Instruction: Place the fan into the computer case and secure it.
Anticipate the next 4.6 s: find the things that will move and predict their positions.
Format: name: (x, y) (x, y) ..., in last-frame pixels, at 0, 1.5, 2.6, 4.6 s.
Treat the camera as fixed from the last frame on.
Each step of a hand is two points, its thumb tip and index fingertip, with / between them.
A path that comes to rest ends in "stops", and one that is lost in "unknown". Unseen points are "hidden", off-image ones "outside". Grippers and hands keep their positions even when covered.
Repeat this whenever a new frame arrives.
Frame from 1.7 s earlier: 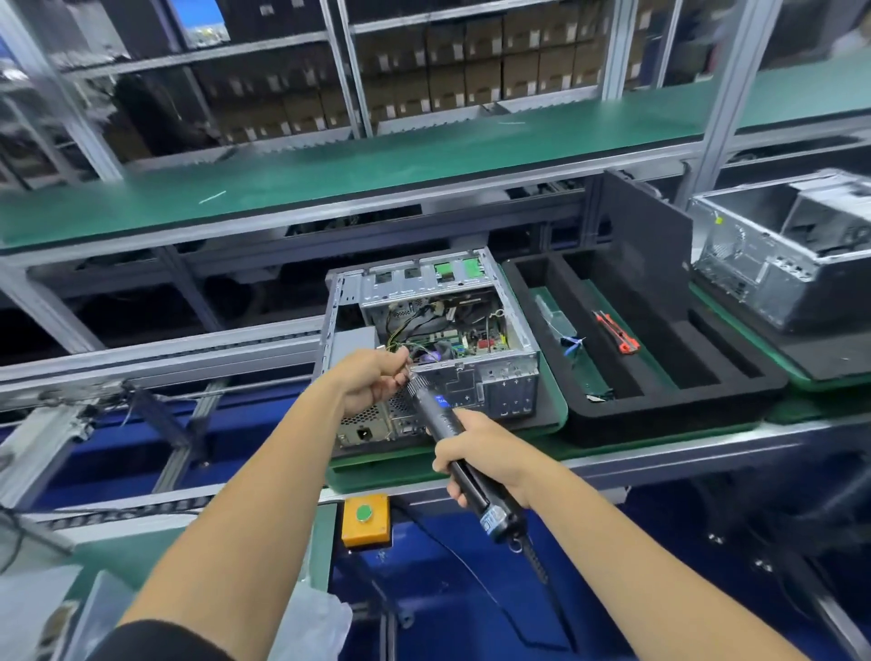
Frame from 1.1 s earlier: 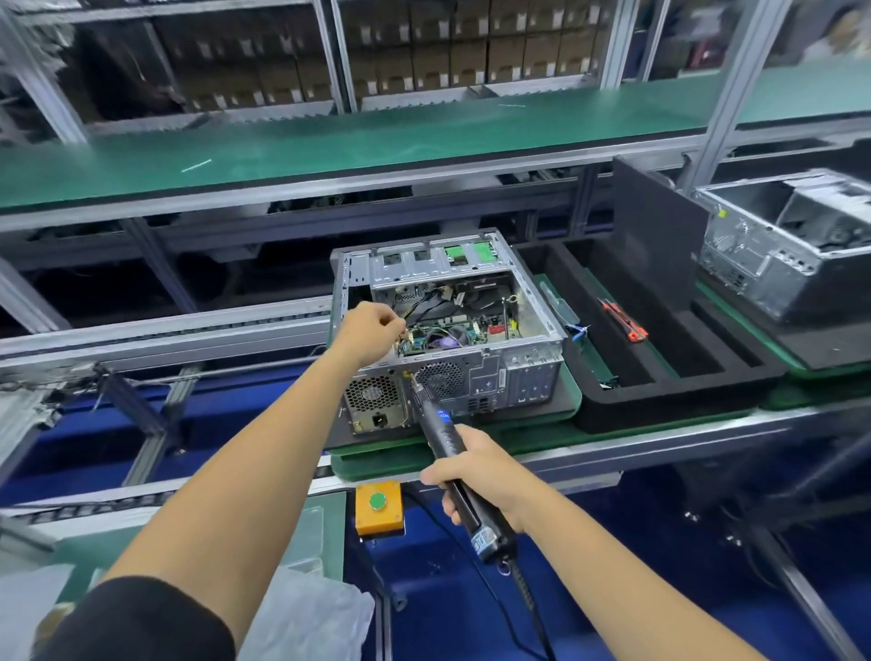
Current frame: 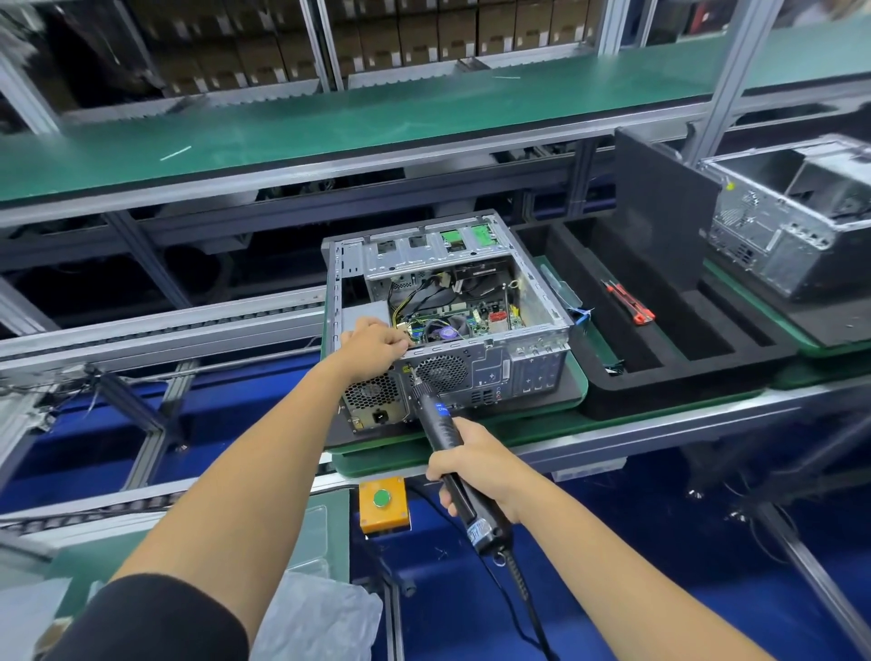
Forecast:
black electric screwdriver: (456, 467) (441, 466) (615, 376) (658, 316)
left hand: (401, 342)/(390, 364) (401, 367)/(421, 344) (573, 267)/(555, 290) (616, 360)/(611, 362)
right hand: (427, 472)/(428, 438) (404, 478)/(419, 435) (584, 368)/(593, 330) (646, 318)/(640, 311)

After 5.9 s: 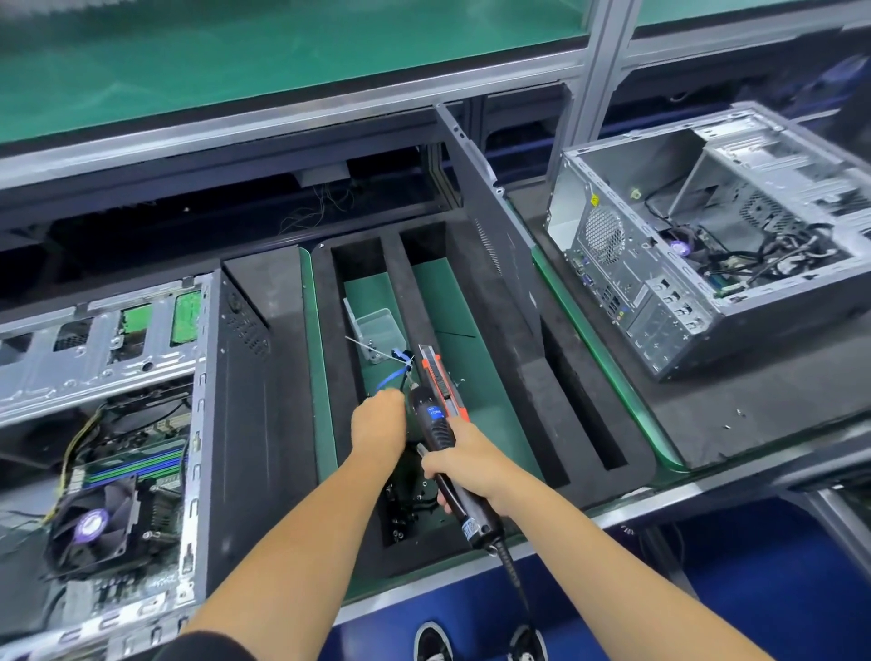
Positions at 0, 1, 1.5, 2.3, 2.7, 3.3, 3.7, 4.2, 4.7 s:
black electric screwdriver: (450, 459) (450, 462) (454, 471) (457, 470) (454, 470) (457, 470) (457, 471) (461, 470) (453, 422)
left hand: (380, 414)/(388, 404) (397, 441)/(406, 443) (403, 443)/(409, 443) (397, 434)/(406, 435) (396, 430)/(394, 417) (392, 423)/(395, 422) (395, 423)/(398, 416) (395, 428)/(405, 426) (395, 289)/(398, 306)
right hand: (430, 471)/(432, 443) (430, 473)/(429, 446) (436, 483)/(435, 455) (437, 482)/(436, 453) (434, 482)/(433, 455) (436, 481)/(436, 453) (438, 481)/(436, 450) (442, 480)/(441, 452) (424, 432)/(426, 399)

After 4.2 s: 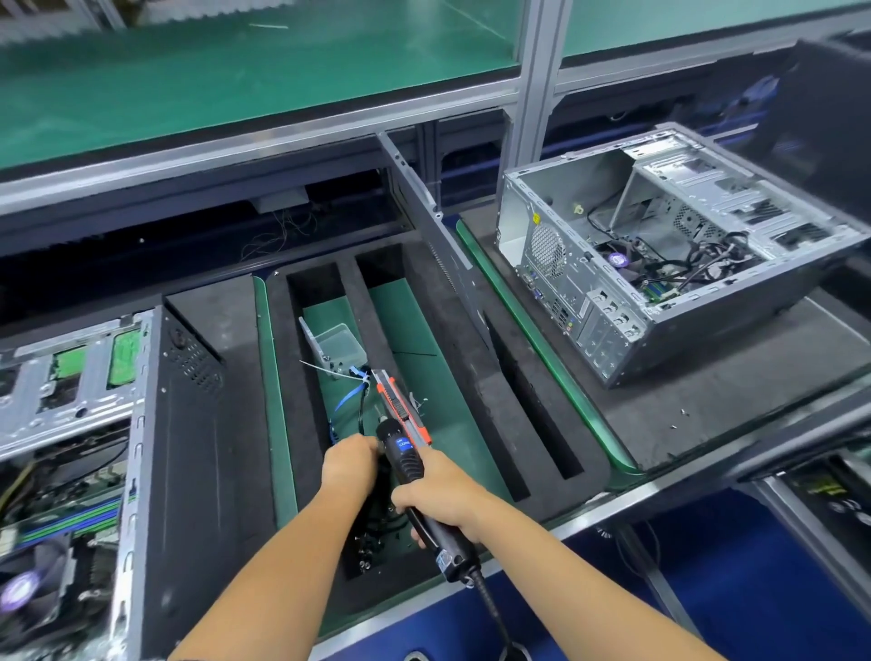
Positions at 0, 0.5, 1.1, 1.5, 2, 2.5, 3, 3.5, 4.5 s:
black electric screwdriver: (421, 492) (402, 446) (326, 566) outside outside outside outside outside outside
left hand: (358, 454)/(368, 451) (342, 316)/(345, 332) (238, 355)/(253, 377) (64, 479)/(88, 497) outside outside outside outside outside
right hand: (401, 505)/(400, 476) (372, 459)/(375, 425) (275, 594)/(264, 527) outside outside outside outside outside outside

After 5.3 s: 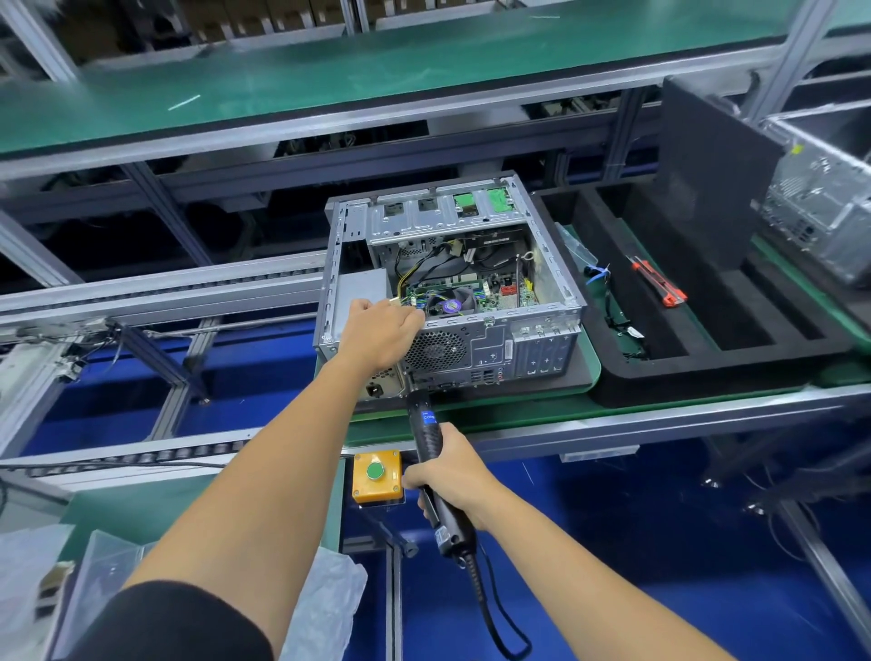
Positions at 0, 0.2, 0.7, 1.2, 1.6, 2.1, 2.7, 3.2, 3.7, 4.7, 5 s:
black electric screwdriver: (435, 470) (435, 469) (434, 471) (448, 462) (562, 378) (712, 314) (676, 311) (668, 315) (672, 317) (689, 331) (693, 322)
left hand: (409, 301)/(403, 331) (408, 301)/(402, 331) (409, 302)/(402, 331) (411, 307)/(411, 329) (512, 232)/(497, 261) (651, 225)/(637, 254) (604, 290)/(608, 294) (604, 296)/(609, 303) (611, 302)/(616, 307) (604, 311)/(603, 309) (612, 336)/(611, 335)
right hand: (405, 482)/(421, 448) (400, 475)/(418, 445) (387, 472)/(416, 444) (413, 461)/(428, 437) (534, 380)/(544, 319) (692, 313)/(680, 281) (661, 306)/(660, 292) (653, 316)/(652, 303) (656, 316)/(655, 303) (669, 328)/(670, 316) (672, 326)/(678, 308)

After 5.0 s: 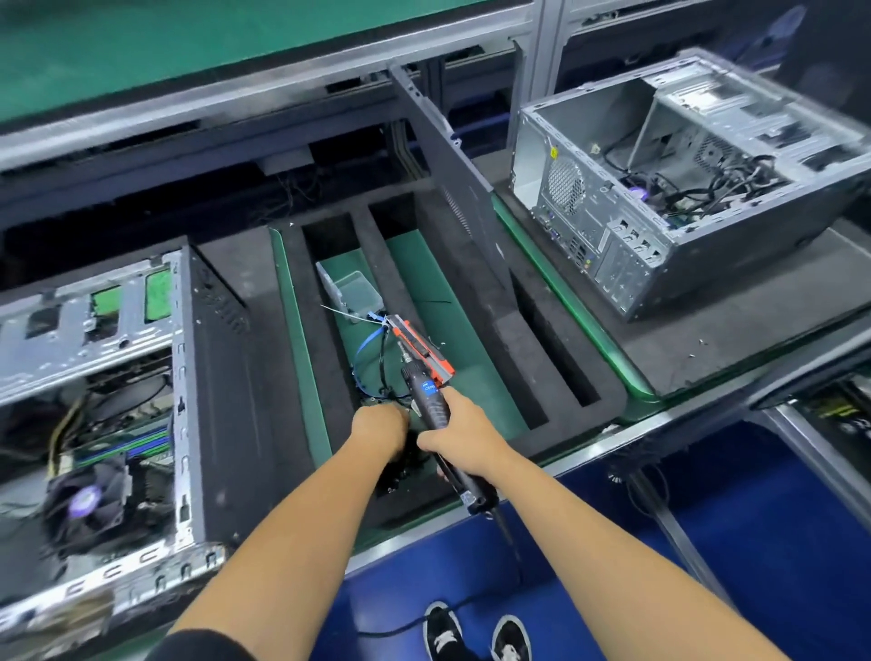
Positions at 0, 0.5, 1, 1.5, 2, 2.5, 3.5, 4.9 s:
left hand: (385, 431)/(391, 422) (391, 434)/(397, 435) (395, 438)/(396, 440) (395, 440)/(396, 442) (397, 439)/(398, 443) (406, 440)/(404, 440) (397, 435)/(399, 432) (400, 430)/(400, 420)

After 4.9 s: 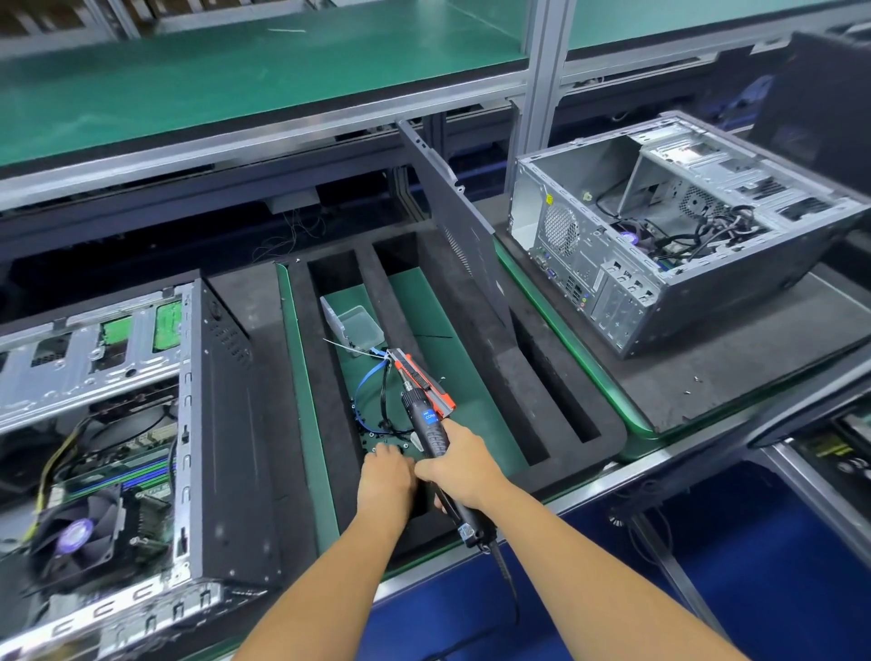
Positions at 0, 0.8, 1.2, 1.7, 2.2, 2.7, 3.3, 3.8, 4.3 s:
left hand: (399, 464)/(399, 454) (394, 447)/(388, 436) (400, 453)/(395, 445) (425, 469)/(430, 470) (397, 456)/(401, 452) (367, 425)/(369, 422) (385, 436)/(386, 433) (405, 455)/(411, 455) (407, 455)/(414, 451)

